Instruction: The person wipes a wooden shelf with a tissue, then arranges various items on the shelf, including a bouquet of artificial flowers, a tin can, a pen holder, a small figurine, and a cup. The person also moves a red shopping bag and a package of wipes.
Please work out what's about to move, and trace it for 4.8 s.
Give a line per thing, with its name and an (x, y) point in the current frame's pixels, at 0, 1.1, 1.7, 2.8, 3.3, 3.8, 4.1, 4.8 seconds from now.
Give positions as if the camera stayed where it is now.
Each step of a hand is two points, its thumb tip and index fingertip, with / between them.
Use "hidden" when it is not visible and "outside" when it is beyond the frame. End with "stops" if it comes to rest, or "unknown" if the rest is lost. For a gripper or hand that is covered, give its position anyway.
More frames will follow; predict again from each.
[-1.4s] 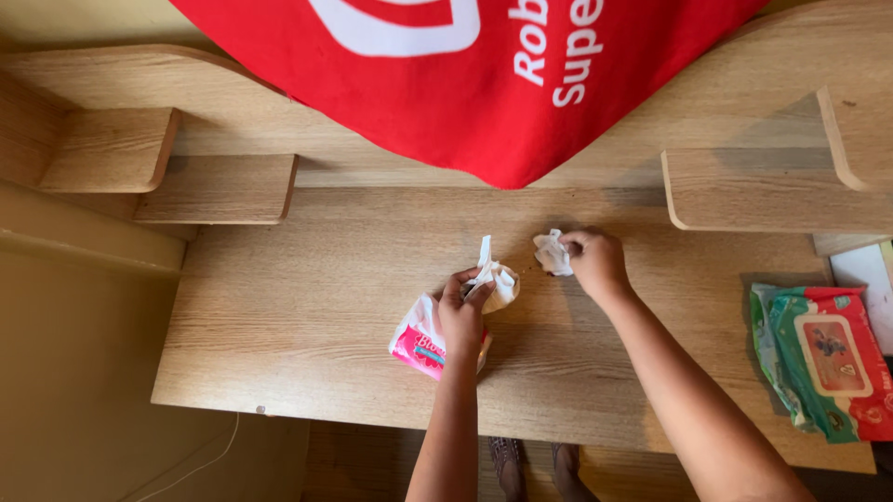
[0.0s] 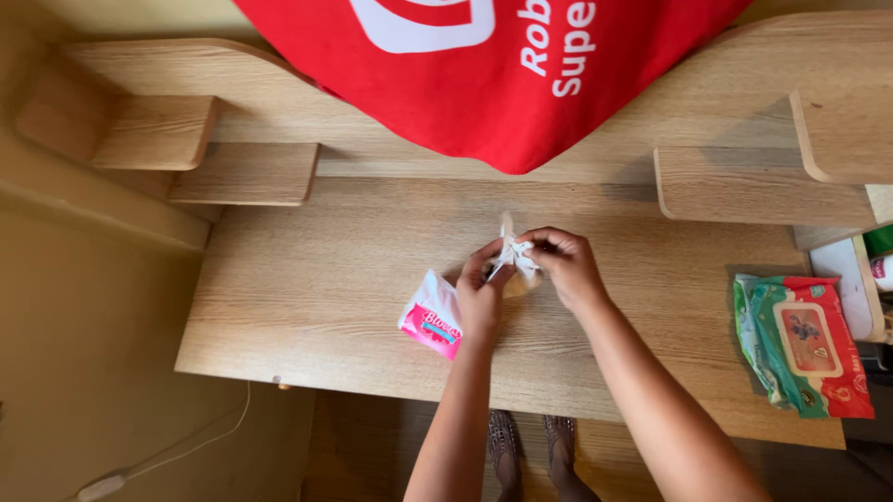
wad of stained tissues: (512, 265) (414, 282) (463, 269) (487, 273) (488, 276) (488, 279) (491, 279) (431, 331)
white tissue: hidden (442, 321) (603, 170) (554, 224) (521, 247) (511, 242) (508, 243) (434, 319)
left hand: (509, 268)/(500, 246) (397, 281)/(396, 268) (449, 275)/(451, 261) (474, 271)/(474, 261) (475, 275)/(475, 264) (476, 278)/(475, 267) (477, 278)/(475, 270) (418, 326)/(419, 322)
right hand: (528, 251)/(524, 241) (432, 296)/(426, 292) (630, 201)/(625, 183) (566, 227)/(551, 216) (535, 265)/(509, 245) (521, 256)/(512, 248) (516, 255)/(505, 249) (424, 320)/(420, 309)

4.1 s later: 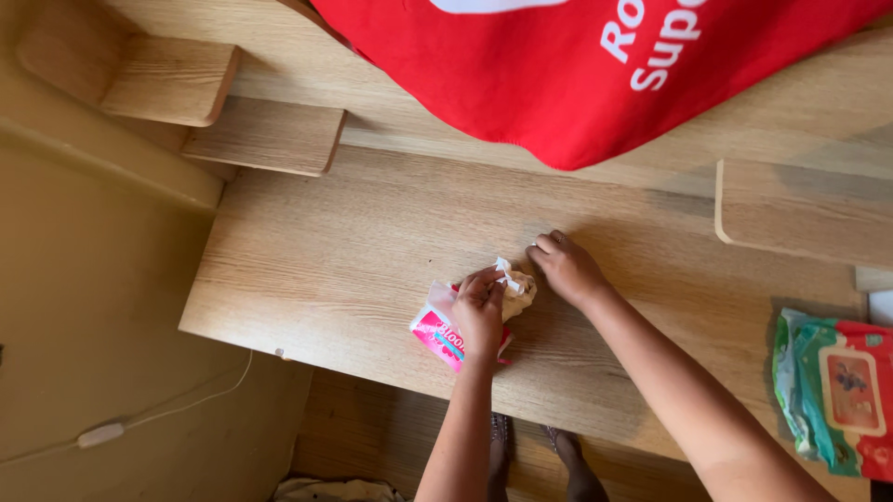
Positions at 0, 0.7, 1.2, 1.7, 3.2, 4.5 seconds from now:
pink tissue pack: (445, 332) (445, 332) (445, 332) (481, 320) (476, 328) (476, 328)
wad of stained tissues: (515, 287) (446, 341) (432, 344) (477, 313) (301, 425) outside
white tissue: (536, 247) (451, 328) hidden hidden hidden hidden
white tissue: hidden hidden (448, 299) (395, 224) (351, 364) outside
left hand: (500, 284)/(499, 275) (432, 334)/(433, 328) (419, 328)/(399, 314) (467, 303)/(455, 287) (284, 414)/(281, 423) outside
right hand: (544, 261)/(532, 253) (440, 330)/(438, 319) (458, 305)/(452, 298) (421, 206)/(411, 197) (369, 367)/(364, 353) outside

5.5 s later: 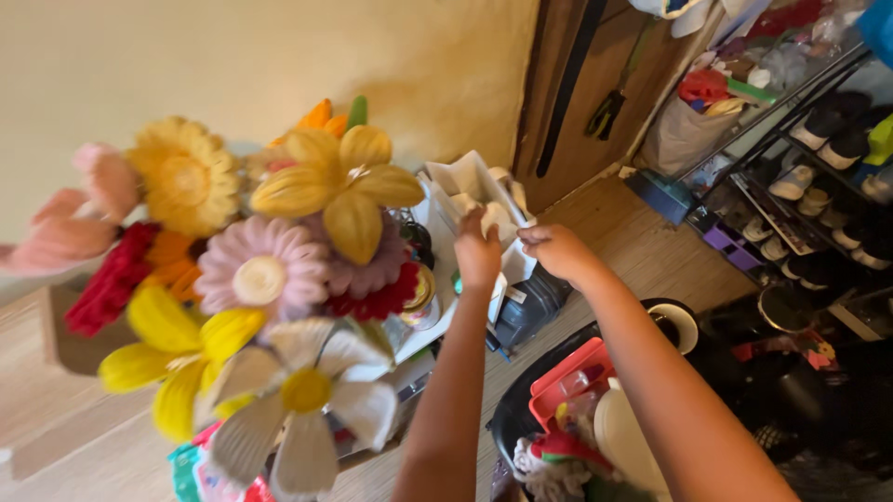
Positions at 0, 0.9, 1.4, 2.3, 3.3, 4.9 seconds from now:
left hand: (492, 227)/(482, 207) outside outside outside outside outside
right hand: (525, 248)/(520, 235) (319, 477)/(309, 463) outside (232, 459)/(246, 458) outside outside

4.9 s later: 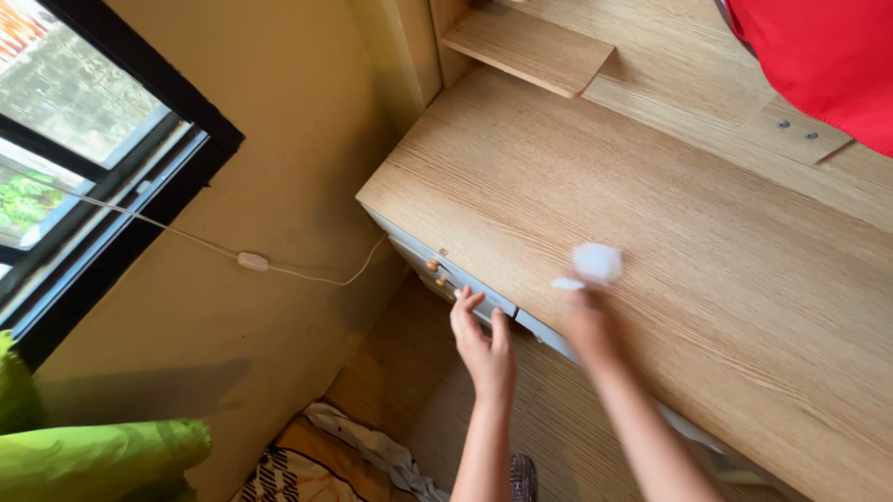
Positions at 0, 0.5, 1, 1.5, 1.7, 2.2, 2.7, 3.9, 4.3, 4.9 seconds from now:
white tissue: (593, 266) (503, 231) (608, 315) outside outside outside outside hidden hidden hidden
left hand: (495, 311)/(481, 299) (447, 336)/(431, 320) (577, 341)/(563, 310) outside outside outside outside outside unknown
right hand: (575, 295)/(579, 289) (473, 261)/(479, 241) (658, 337)/(653, 298) outside outside outside outside outside unknown

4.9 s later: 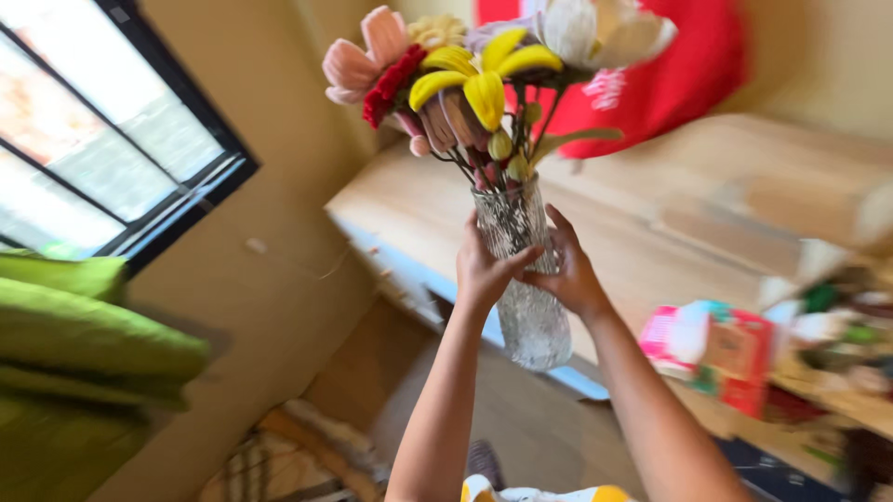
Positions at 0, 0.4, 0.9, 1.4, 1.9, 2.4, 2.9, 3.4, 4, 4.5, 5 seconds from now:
glass vase of artificial flowers: (505, 188) (382, 180) (347, 135) (330, 116) (334, 113) (345, 100) stops
left hand: (539, 252)/(488, 209) (423, 221)/(377, 207) (383, 169)/(341, 159) (361, 154)/(331, 147) (365, 156)/(341, 151) (391, 176)/(361, 171) (532, 220)/(536, 204) (716, 342)/(730, 330) outside outside outside
right hand: (519, 280)/(549, 208) (417, 244)/(425, 193) (392, 190)/(391, 171) (368, 171)/(363, 154) (372, 167)/(371, 158) (392, 170)/(390, 144) (543, 202)/(548, 190) (768, 356)/(785, 349) outside outside outside

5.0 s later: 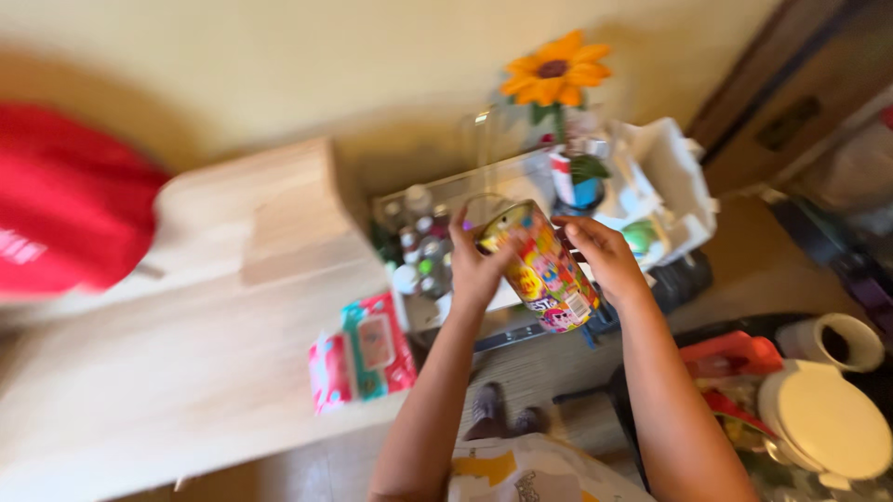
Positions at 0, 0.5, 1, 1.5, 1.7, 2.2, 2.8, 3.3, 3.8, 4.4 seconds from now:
colorful tin can with gold lid: (540, 268) (325, 349) (53, 457) outside outside outside outside outside hidden hidden
left hand: (521, 241)/(465, 208) (247, 325)/(262, 314) (110, 452)/(33, 438) (27, 389)/outside outside outside outside (31, 309)/(23, 302) (261, 305)/(260, 298) (345, 336)/(323, 310)
right hand: (569, 233)/(555, 226) (318, 335)/(325, 277) (107, 458)/(67, 398) (9, 386)/(12, 348) (3, 377)/outside outside outside (60, 310)/(54, 303) (293, 304)/(291, 301) (363, 341)/(362, 335)

